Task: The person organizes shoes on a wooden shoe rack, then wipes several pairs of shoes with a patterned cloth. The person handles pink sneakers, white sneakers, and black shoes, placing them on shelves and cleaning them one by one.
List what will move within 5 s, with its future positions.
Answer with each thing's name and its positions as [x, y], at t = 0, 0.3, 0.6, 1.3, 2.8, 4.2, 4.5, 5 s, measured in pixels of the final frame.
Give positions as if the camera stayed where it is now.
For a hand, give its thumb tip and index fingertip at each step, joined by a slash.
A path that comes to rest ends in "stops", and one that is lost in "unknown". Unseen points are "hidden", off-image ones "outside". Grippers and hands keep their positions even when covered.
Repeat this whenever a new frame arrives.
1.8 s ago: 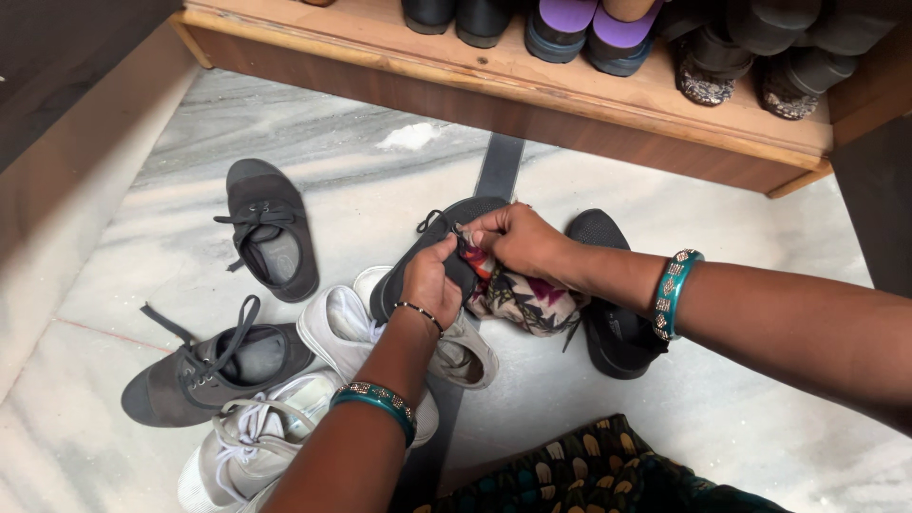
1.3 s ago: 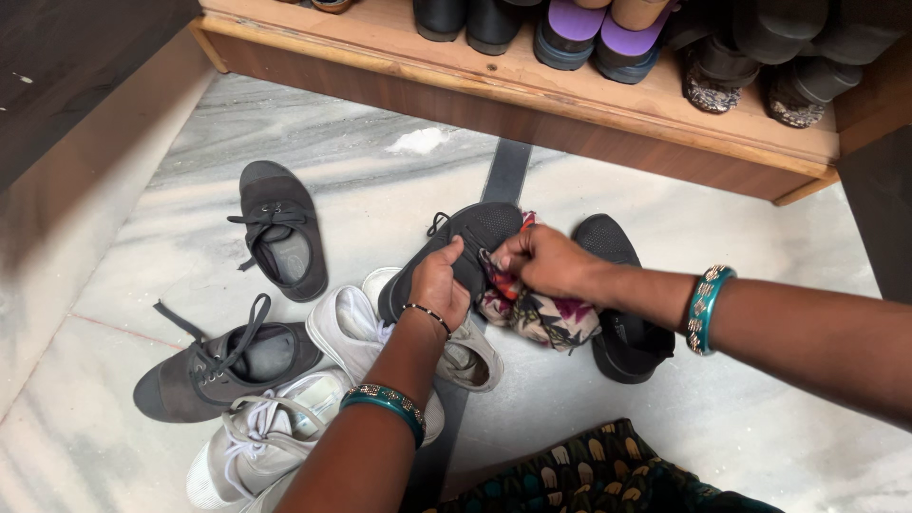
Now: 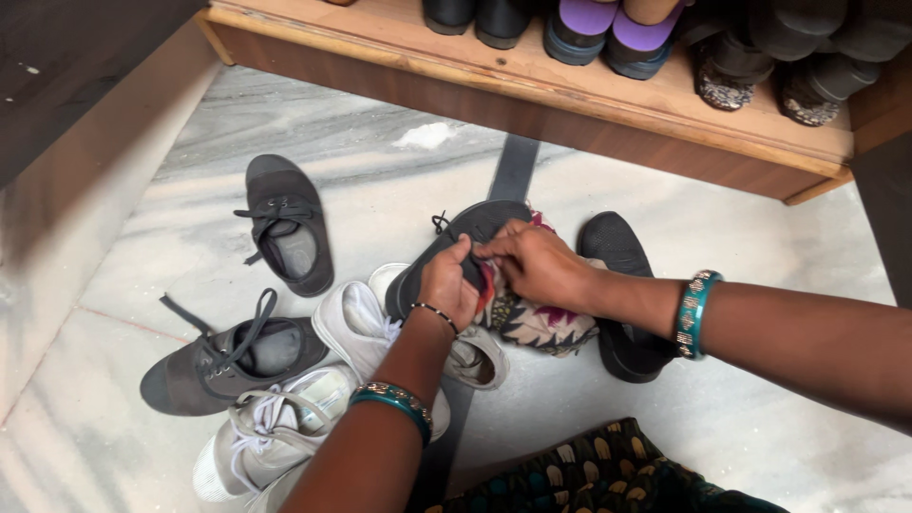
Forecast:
black knit sneaker: [453, 248] [461, 248] [445, 254] [459, 244] [472, 254] [466, 246] stops
patterned cloth: [539, 311] [544, 314] [540, 288] [550, 291] [535, 310] [533, 316] [539, 303] [540, 303]
left hand: [463, 234]/[479, 238] [464, 232]/[485, 227] [464, 228]/[480, 222] [484, 235]/[474, 249] [464, 262]/[471, 245] [456, 245]/[446, 244] stops
right hand: [506, 267]/[479, 251] [533, 272]/[508, 270] [498, 221]/[488, 200] [531, 233]/[520, 209] [489, 249]/[476, 241] [506, 253]/[482, 249] [511, 245]/[486, 237] [515, 254]/[480, 240]

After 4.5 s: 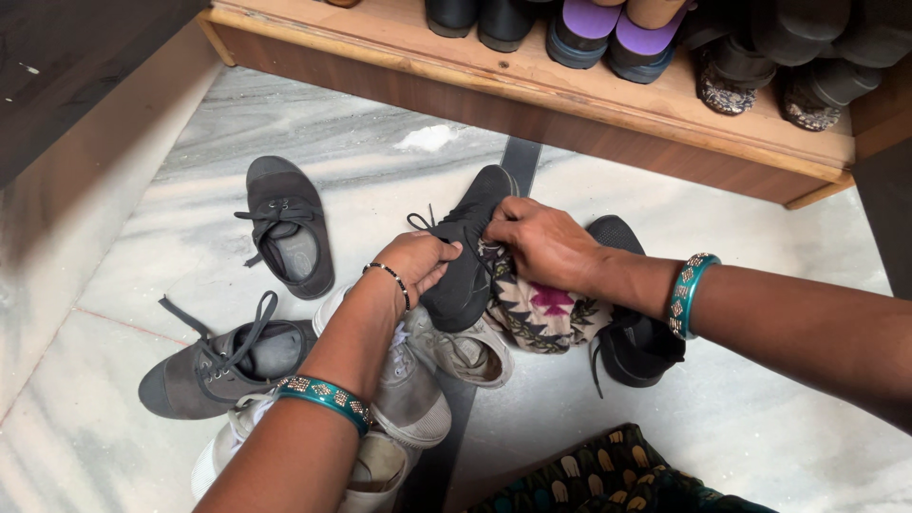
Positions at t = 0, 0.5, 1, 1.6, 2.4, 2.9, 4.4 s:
black knit sneaker: [470, 249] [470, 249] [473, 251] [462, 247] [455, 236] [441, 228] [435, 247]
patterned cloth: [543, 305] [544, 305] [548, 295] [537, 316] [550, 281] [550, 273] [536, 274]
left hand: [461, 246]/[450, 245] [459, 247]/[452, 248] [464, 250]/[455, 249] [464, 241]/[445, 256] [453, 231]/[440, 235] [422, 249]/[434, 236] [437, 207]/[408, 222]
right hand: [516, 247]/[491, 239] [520, 256]/[485, 241] [538, 232]/[507, 215] [510, 267]/[488, 259] [532, 204]/[524, 195] [512, 243]/[499, 185] [511, 265]/[504, 223]

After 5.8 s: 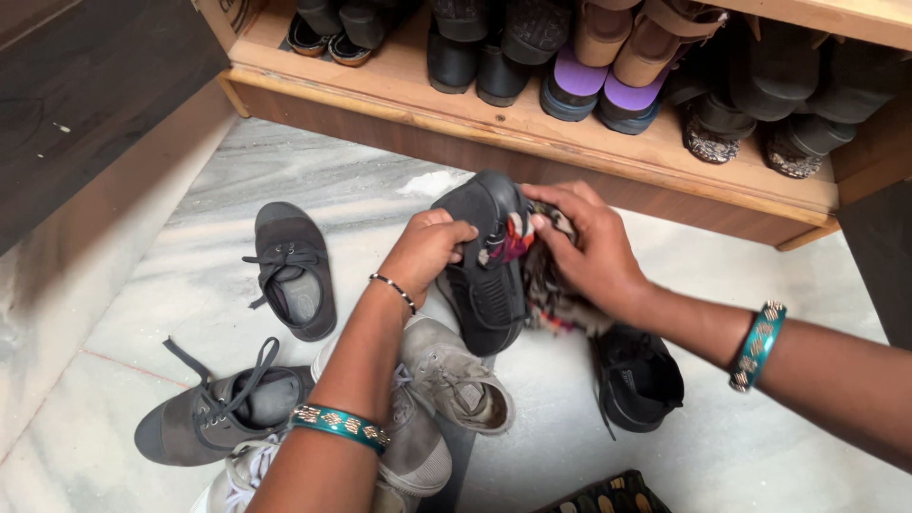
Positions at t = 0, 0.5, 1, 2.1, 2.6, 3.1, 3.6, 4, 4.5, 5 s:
patterned cloth: [549, 278] [545, 303] [540, 298] [551, 310] [555, 296] [556, 302] [559, 311] stops
left hand: [477, 224]/[462, 237] [485, 226]/[486, 216] [469, 218]/[478, 222] [476, 217]/[486, 218] [485, 217]/[492, 214] [487, 217]/[494, 216] [491, 220]/[499, 222] [491, 217]/[500, 224] [494, 219]/[505, 233] [494, 221]/[507, 232]
right hand: [533, 227]/[522, 199] [528, 258]/[535, 256] [513, 248]/[508, 234] [523, 270]/[512, 252] [527, 227]/[530, 219] [521, 237]/[524, 227] [527, 244]/[530, 234] [520, 239]/[526, 229] [518, 238]/[522, 229] [517, 237]/[520, 222]

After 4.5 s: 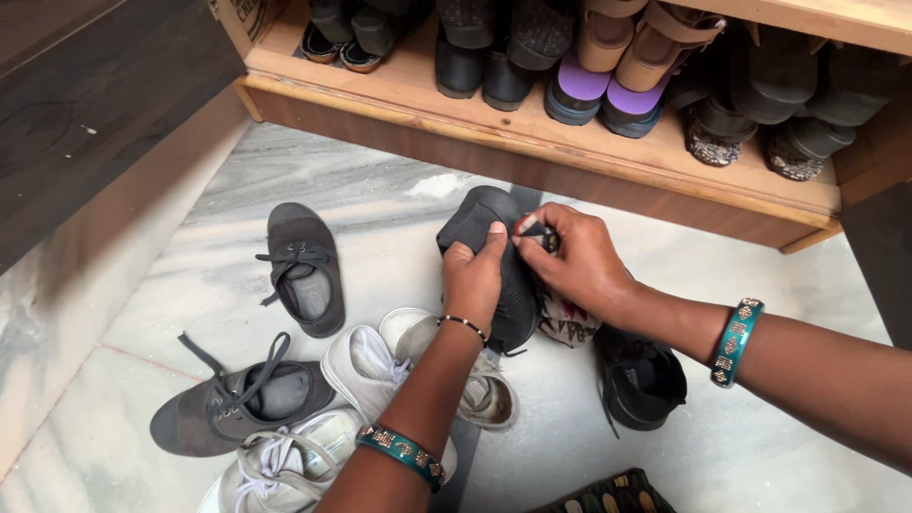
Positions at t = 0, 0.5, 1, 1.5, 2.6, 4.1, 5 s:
black knit sneaker: [500, 269] [502, 269] [504, 272] [505, 274] [478, 246] [473, 279] [471, 310]
patterned cloth: [564, 312] [566, 307] [563, 314] [566, 317] [567, 283] [557, 304] [537, 329]
left hand: [498, 223]/[509, 236] [498, 224]/[510, 235] [502, 227]/[514, 234] [504, 230]/[515, 236] [524, 266]/[499, 274] [508, 330]/[498, 325] [483, 265]/[474, 281]
right hand: [521, 240]/[525, 231] [520, 239]/[523, 225] [536, 253]/[538, 246] [536, 255]/[537, 248] [557, 211]/[543, 192] [576, 226]/[557, 238] [499, 285]/[493, 271]

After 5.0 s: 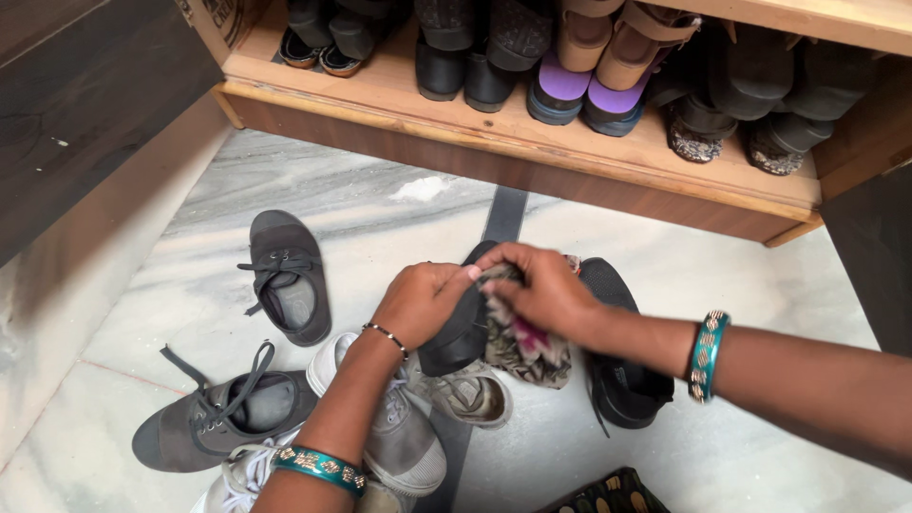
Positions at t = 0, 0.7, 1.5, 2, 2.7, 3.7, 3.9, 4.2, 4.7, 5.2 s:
black knit sneaker: [460, 316] [447, 320] [443, 322] [450, 322] [456, 330] [451, 327] [459, 322] [458, 262] [473, 162] [419, 217]
patterned cloth: [527, 335] [520, 332] [523, 302] [528, 325] [531, 336] [525, 336] [536, 305] [544, 324] [547, 347] [547, 347]
left hand: [471, 271]/[463, 287] [442, 286]/[432, 330] [442, 292]/[426, 333] [452, 302]/[421, 338] [472, 312]/[432, 337] [451, 270]/[438, 308] [476, 306]/[443, 335] [471, 296]/[455, 278] [502, 212]/[490, 194] [452, 261]/[432, 212]
right hand: [488, 290]/[482, 277] [470, 331]/[458, 317] [477, 347]/[467, 326] [502, 265]/[496, 259] [514, 285]/[508, 284] [481, 322]/[472, 316] [480, 371]/[472, 364] [527, 316]/[527, 281] [483, 289]/[509, 186] [544, 373]/[510, 303]

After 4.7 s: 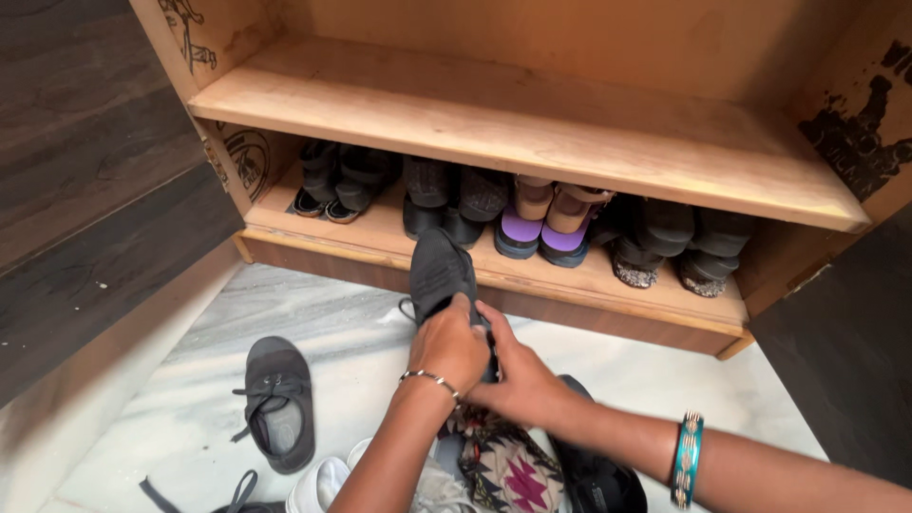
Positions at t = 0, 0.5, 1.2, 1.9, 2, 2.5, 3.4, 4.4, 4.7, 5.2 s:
black knit sneaker: [445, 292] [404, 331] [408, 339] stops
black knit sneaker: [593, 463] [593, 463] [593, 438] [549, 369] [515, 355] [497, 367] [504, 365] [478, 388] stops
patterned cloth: [506, 463] [506, 463] [571, 322] [584, 278] [576, 277] [524, 313] [529, 310] [520, 338] stops
left hand: [472, 326]/[463, 310] [433, 368]/[415, 324] outside/[600, 479] [544, 383]/[541, 364] [519, 352]/[513, 338] [485, 334]/[484, 331] [476, 296]/[486, 338] [482, 320]/[475, 366] stops
right hand: [459, 395]/[478, 304] [518, 474]/[486, 406] [624, 289]/[619, 297] [623, 221]/[599, 227] [593, 236]/[570, 241] [505, 297]/[501, 315] [524, 310]/[511, 298] [539, 405]/[509, 403] [535, 390]/[511, 390] [531, 392]/[518, 387]

